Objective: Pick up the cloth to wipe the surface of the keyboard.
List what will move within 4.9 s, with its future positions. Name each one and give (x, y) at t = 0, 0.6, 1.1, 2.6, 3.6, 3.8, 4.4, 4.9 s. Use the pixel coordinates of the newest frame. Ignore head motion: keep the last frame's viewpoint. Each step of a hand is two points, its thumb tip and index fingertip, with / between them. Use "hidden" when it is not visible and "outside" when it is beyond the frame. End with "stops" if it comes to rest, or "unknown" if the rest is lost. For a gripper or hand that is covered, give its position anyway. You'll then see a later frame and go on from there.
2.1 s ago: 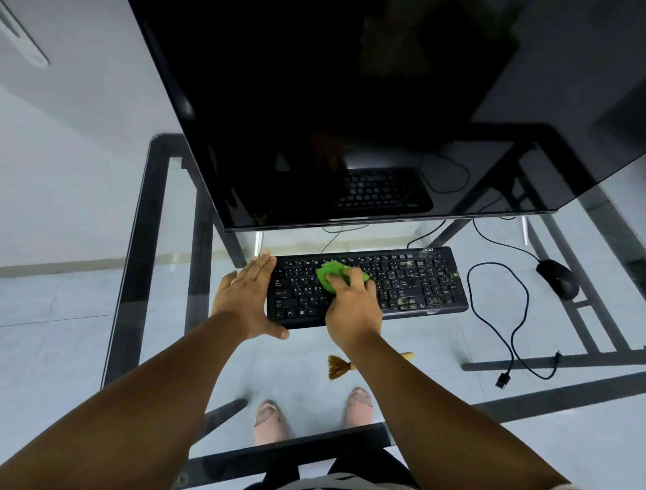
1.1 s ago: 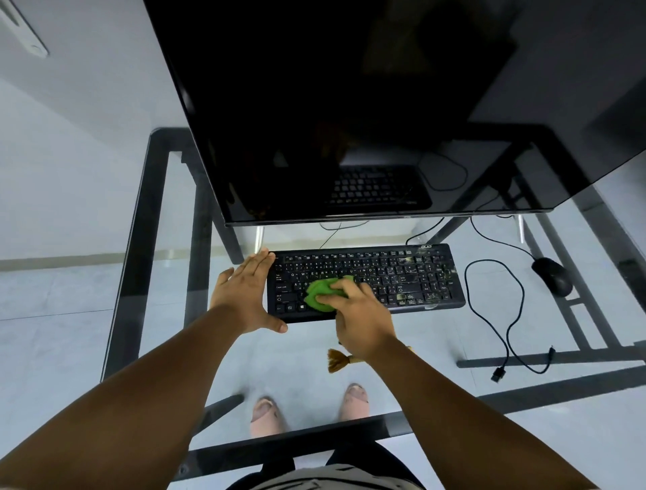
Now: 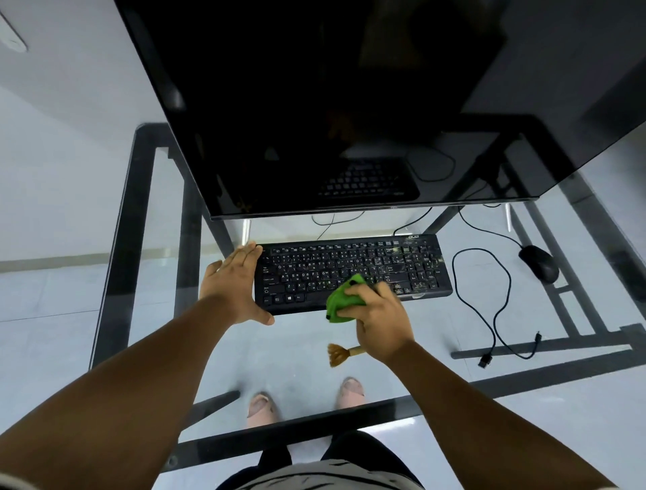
green cloth with black trim: (345, 299) (395, 281) (379, 267) (394, 237) (423, 234) (407, 241) (430, 234) (405, 251)
left hand: (276, 319)/(257, 242) (294, 314)/(265, 237) (317, 314)/(301, 235) (314, 313)/(286, 234) (370, 303)/(348, 230) (371, 302)/(349, 229) (374, 302)/(350, 229) (377, 300)/(334, 232)
right hand: (363, 316)/(339, 313) (408, 304)/(393, 279) (381, 292)/(372, 262) (402, 260)/(391, 232) (431, 255)/(420, 228) (423, 263)/(405, 238) (438, 261)/(428, 229) (415, 275)/(397, 246)

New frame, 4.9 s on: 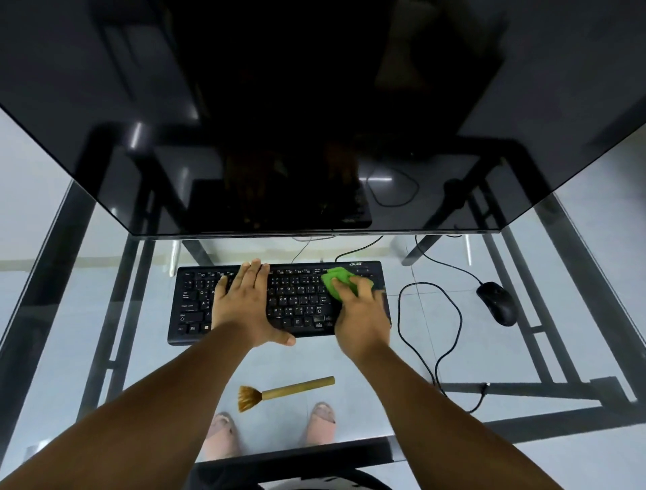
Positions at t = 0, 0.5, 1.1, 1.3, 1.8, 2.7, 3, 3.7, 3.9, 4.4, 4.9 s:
green cloth with black trim: (339, 283) (322, 307) (329, 310) (308, 322) (276, 324) (346, 322) (363, 322) (376, 295) (380, 287) (379, 271) (360, 264)
left hand: (299, 337)/(264, 259) (274, 345)/(264, 259) (268, 347)/(264, 260) (266, 346)/(263, 260) (237, 347)/(236, 260) (259, 341)/(237, 266) (294, 344)/(285, 261) (305, 342)/(291, 263) stops
right hand: (348, 310)/(332, 277) (349, 327)/(313, 314) (358, 323)/(324, 318) (335, 335)/(302, 336) (304, 338)/(268, 338) (364, 344)/(340, 339) (387, 345)/(358, 338) (384, 316)/(374, 291) (381, 313)/(378, 282) (375, 295)/(380, 264) (361, 286)/(356, 259)

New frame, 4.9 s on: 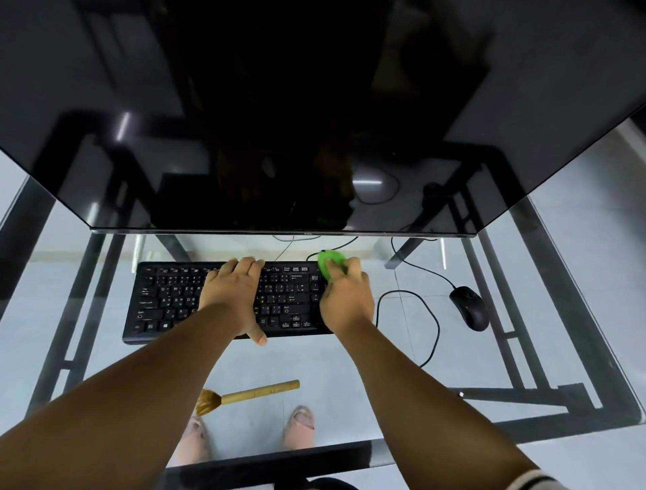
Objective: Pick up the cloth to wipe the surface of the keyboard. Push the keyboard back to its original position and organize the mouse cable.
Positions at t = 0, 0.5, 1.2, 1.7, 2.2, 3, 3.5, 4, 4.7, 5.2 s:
green cloth with black trim: (331, 265) (312, 263) (323, 284) (299, 307) (316, 319) (287, 339) (286, 363) (317, 356) (281, 390) (285, 388)
small wooden brush: (248, 394) (248, 394) (248, 394) (248, 394) (248, 394) (248, 394) (248, 394) (257, 391) (230, 398) (233, 399)
left hand: (269, 342)/(262, 256) (269, 340)/(258, 254) (268, 338)/(255, 254) (246, 342)/(234, 255) (228, 303)/(224, 278) (266, 324)/(269, 314) (278, 322)/(279, 329) (255, 397)/(263, 381) (221, 411)/(236, 399) (202, 362)/(215, 353)
right hand: (332, 287)/(327, 259) (321, 291)/(309, 257) (335, 307)/(318, 283) (313, 328)/(286, 311) (317, 329)/(338, 317) (305, 362)/(301, 320) (281, 360)/(284, 345) (313, 355)/(310, 338) (275, 377)/(276, 358) (278, 359)/(320, 338)

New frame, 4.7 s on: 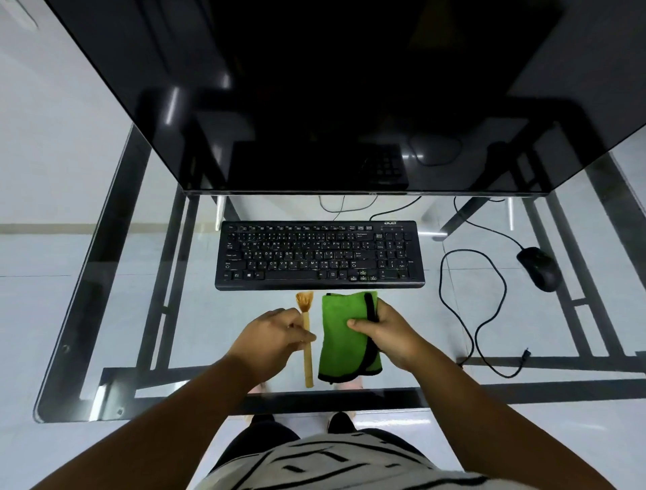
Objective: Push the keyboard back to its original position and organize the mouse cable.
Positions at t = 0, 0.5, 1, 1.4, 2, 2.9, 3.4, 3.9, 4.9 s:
black keyboard: (319, 255) (319, 255) (320, 255) (319, 256) (324, 222) stops
black wired mouse: (539, 269) (539, 269) (539, 269) (539, 269) (539, 269) (539, 269) (537, 261) (528, 249) (496, 214)
left hand: (300, 350)/(314, 340) (287, 304)/(295, 298) (258, 248)/(226, 234) (241, 238)/(232, 253) (255, 203)/(238, 213) (281, 219)/(250, 202) (406, 243)/(396, 203) (413, 242)/(397, 204) (398, 245)/(383, 207)
right hand: (347, 323)/(347, 307) (352, 306)/(388, 291) (396, 241)/(424, 240) (405, 241)/(413, 256) (404, 206)/(409, 219) (410, 212)/(432, 204) (522, 256)/(541, 226) (513, 254)/(535, 245) (496, 207)/(507, 222)

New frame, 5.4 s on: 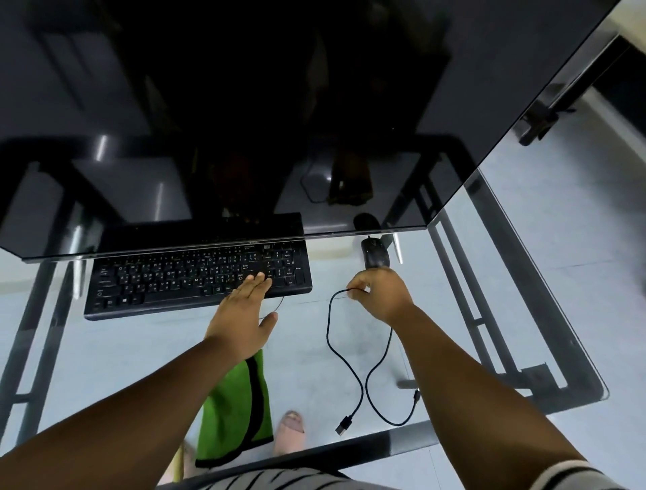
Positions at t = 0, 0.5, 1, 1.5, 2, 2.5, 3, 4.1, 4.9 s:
black USB cable: (363, 356) (347, 314) (338, 297) (294, 292) (253, 287) (239, 276) (225, 302) (231, 277) (234, 265)
left hand: (275, 309)/(268, 274) (303, 288)/(311, 299) (251, 279)/(260, 295) (196, 235)/(207, 237) (227, 260)/(229, 249) (186, 239)/(222, 235) (242, 280)/(265, 289) (224, 244)/(243, 260) (227, 249)/(239, 253)
right hand: (350, 291)/(348, 291) (343, 250)/(343, 248) (342, 265)/(339, 256) (295, 279)/(294, 290) (269, 286)/(263, 298) (281, 272)/(292, 296) (262, 289)/(252, 299) (283, 236)/(286, 237) (282, 255)/(271, 242)

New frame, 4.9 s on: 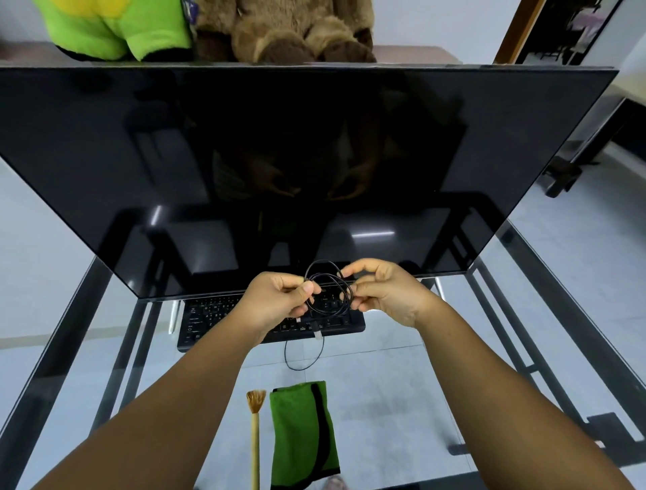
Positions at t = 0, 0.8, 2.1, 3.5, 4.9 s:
green cloth with black trim: (303, 434) (303, 434) (303, 434) (306, 433) outside
small wooden brush: (255, 445) (255, 445) hidden (253, 447) outside
black USB cable: (327, 292) (333, 294) (386, 302) (380, 311) hidden
left hand: (310, 285)/(319, 288) (319, 283)/(319, 280) (329, 320)/(317, 296) (266, 433)/(246, 443) outside
right hand: (351, 291)/(343, 280) (347, 292)/(348, 287) (398, 303)/(401, 301) (300, 409)/(316, 394) outside

